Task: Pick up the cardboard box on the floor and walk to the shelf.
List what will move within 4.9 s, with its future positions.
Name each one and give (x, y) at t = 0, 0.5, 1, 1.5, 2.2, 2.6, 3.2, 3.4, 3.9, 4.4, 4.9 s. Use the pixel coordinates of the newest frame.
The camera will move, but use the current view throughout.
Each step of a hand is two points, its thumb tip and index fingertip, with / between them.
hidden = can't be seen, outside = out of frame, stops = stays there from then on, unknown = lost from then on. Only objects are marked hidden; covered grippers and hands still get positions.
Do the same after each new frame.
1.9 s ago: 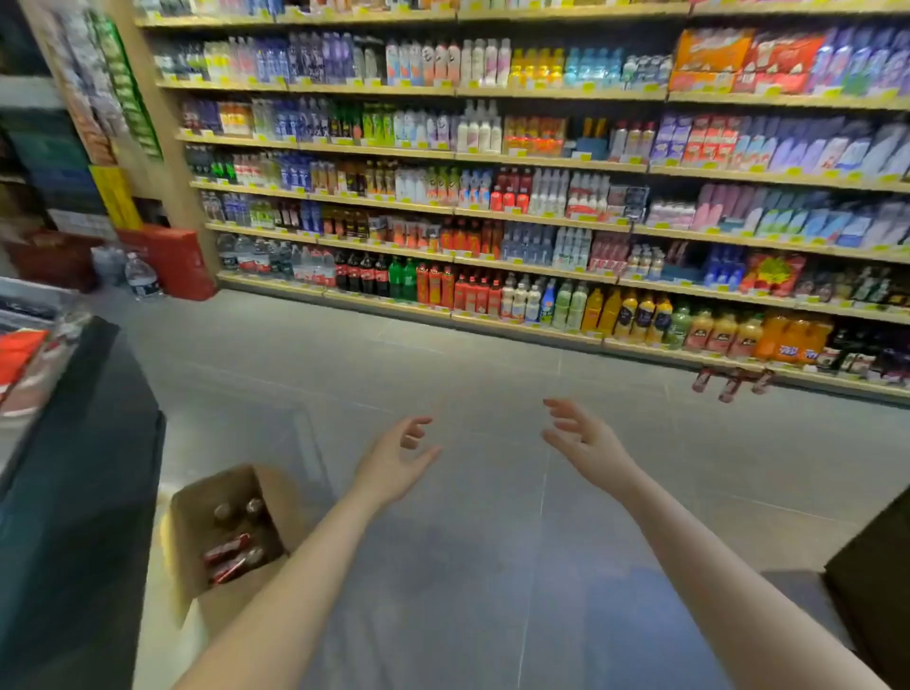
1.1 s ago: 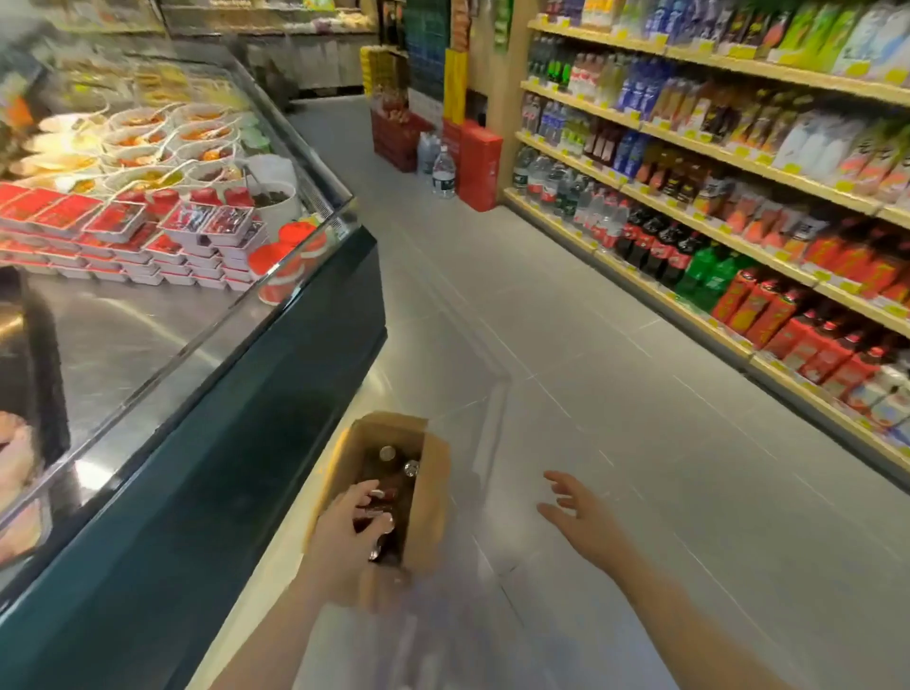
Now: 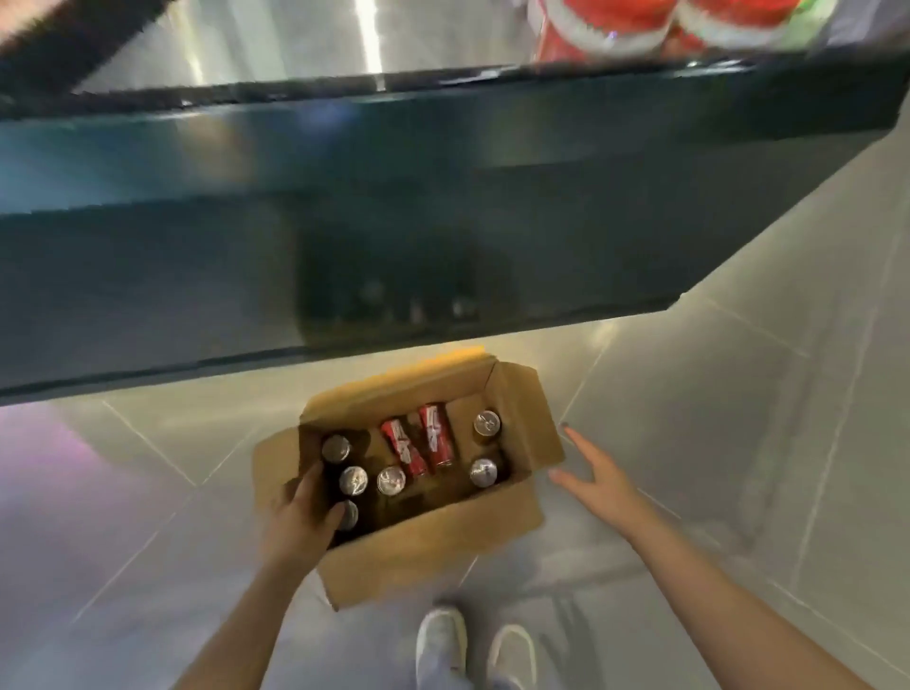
open cardboard box: (412, 472) (419, 472) (462, 531) outside outside hidden hidden hidden hidden hidden hidden
left hand: (341, 502)/(321, 458) (319, 499)/(300, 457) (310, 518)/(316, 456) (397, 620)/(462, 546) outside unknown
right hand: (547, 471)/(560, 426) (511, 442)/(513, 402) (612, 530)/(615, 468) outside unknown

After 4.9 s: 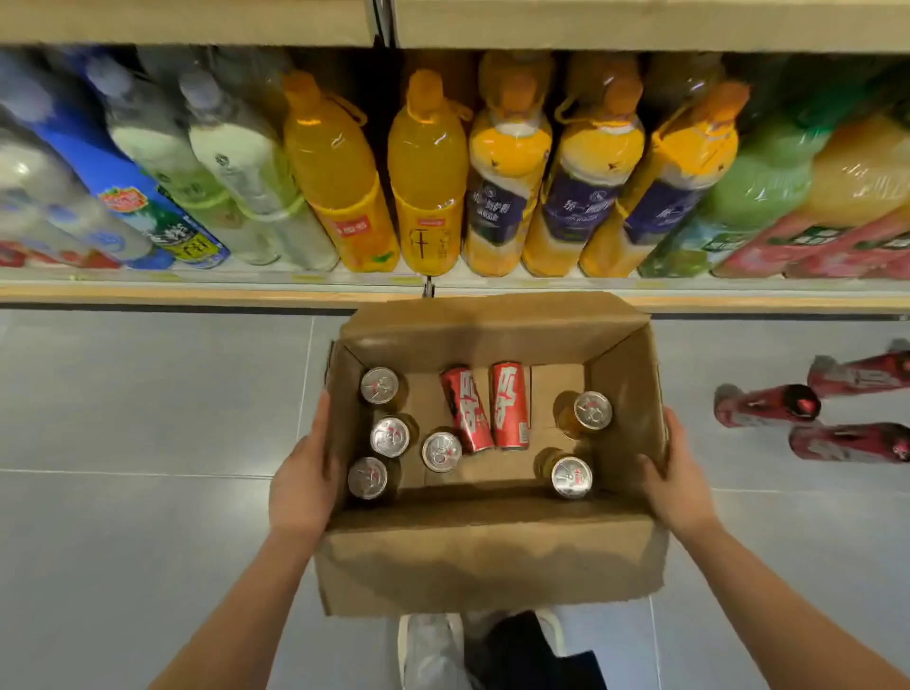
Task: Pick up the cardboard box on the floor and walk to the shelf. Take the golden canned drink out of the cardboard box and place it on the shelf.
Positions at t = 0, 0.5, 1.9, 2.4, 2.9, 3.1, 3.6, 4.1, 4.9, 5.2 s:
left hand: (336, 447)/(321, 388) (458, 470)/(464, 403) unknown
right hand: (639, 458)/(658, 407) (566, 430)/(571, 377) unknown

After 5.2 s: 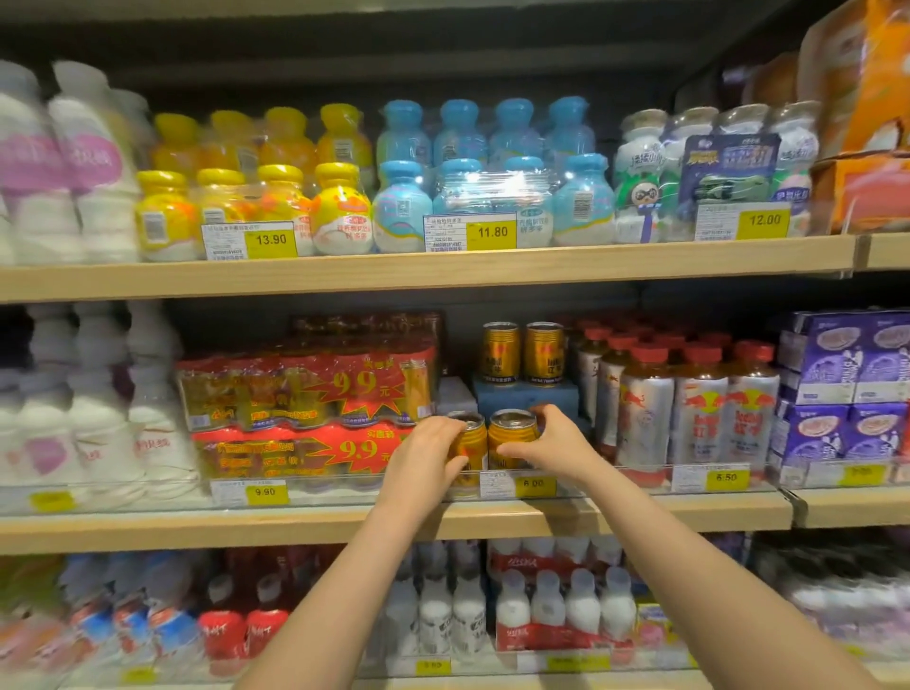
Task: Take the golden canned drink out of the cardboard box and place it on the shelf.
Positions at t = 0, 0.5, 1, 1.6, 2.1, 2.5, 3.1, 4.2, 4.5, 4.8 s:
golden drink can: outside outside outside outside outside outside outside outside (490, 602) (463, 468)
golden drink can: hidden hidden outside outside outside outside outside outside (798, 645) (659, 449)
left hand: (470, 450)/(467, 412) (521, 469)/(512, 433) outside outside outside outside outside outside/(654, 688) (506, 612)/(484, 522) (479, 478)/(460, 415)
right hand: (496, 447)/(527, 404) (569, 478)/(576, 427) outside outside outside outside outside outside (654, 529)/(646, 508) (581, 394)/(584, 387)

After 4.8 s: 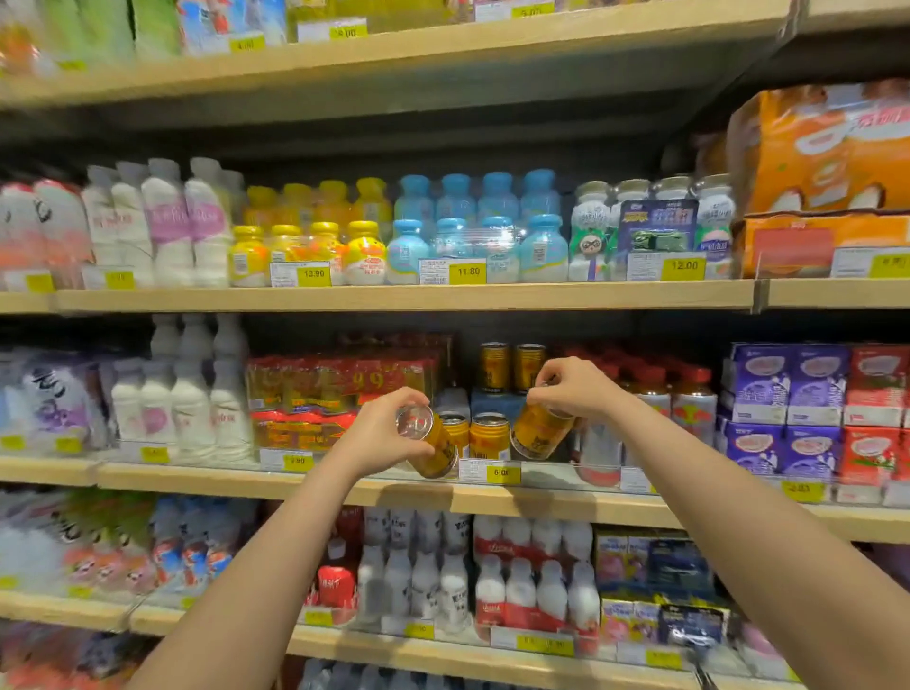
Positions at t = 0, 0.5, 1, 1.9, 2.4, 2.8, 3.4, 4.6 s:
golden drink can: (427, 440) (412, 438) (410, 434) (447, 375) (447, 391) stops
golden drink can: (543, 424) (534, 443) stops
left hand: (437, 447)/(430, 403) (423, 442)/(420, 401) (424, 433)/(410, 392) (398, 384)/(398, 357) (400, 390)/(398, 360) (401, 392)/(401, 354) (407, 396)/(405, 350) outside
right hand: (523, 394)/(532, 391) (508, 412)/(525, 402) (512, 442)/(536, 407) (435, 391)/(460, 363) (435, 406)/(455, 379) (421, 405)/(454, 394) (439, 415)/(477, 370) outside

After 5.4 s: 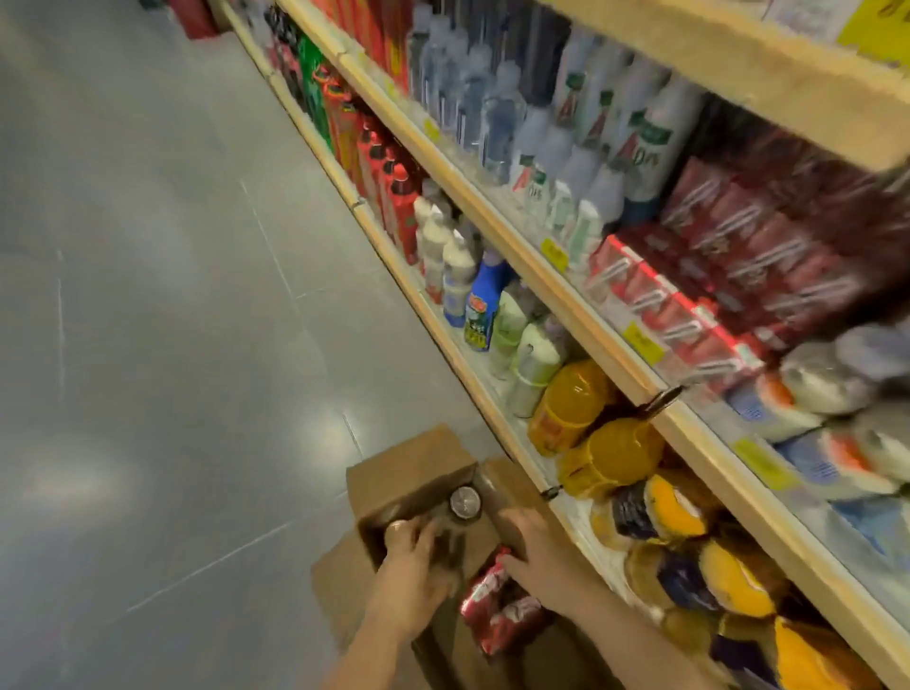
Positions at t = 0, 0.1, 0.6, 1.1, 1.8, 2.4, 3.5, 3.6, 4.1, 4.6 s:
golden drink can: (465, 504) (465, 504) (460, 511) (478, 532) (660, 231) hidden hidden hidden hidden hidden
golden drink can: (398, 534) (400, 533) (405, 531) (435, 524) (331, 156) hidden hidden hidden hidden hidden
left hand: (456, 568)/(436, 509) (444, 560)/(424, 509) (409, 536)/(394, 520) (443, 537)/(429, 495) (333, 200)/(445, 37) unknown
right hand: (496, 549)/(495, 503) (485, 546)/(483, 502) (457, 531)/(464, 489) (468, 548)/(477, 500) (602, 214)/(620, 57) unknown

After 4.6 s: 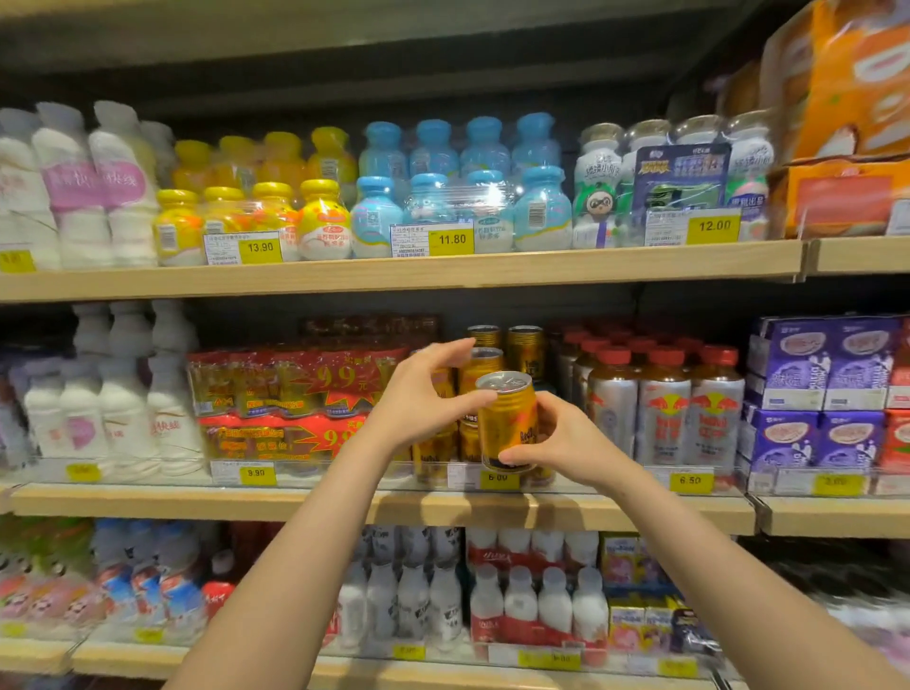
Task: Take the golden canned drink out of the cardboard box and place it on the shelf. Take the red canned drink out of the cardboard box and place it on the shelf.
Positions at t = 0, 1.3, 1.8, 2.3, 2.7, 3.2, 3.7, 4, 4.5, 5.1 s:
golden drink can: (508, 421) (538, 386) hidden hidden hidden hidden hidden hidden hidden hidden
left hand: (490, 391)/(476, 338) (629, 505)/(624, 466) outside outside outside outside outside outside outside outside
right hand: (494, 454)/(505, 404) (698, 535)/(702, 493) outside outside outside outside outside outside outside outside

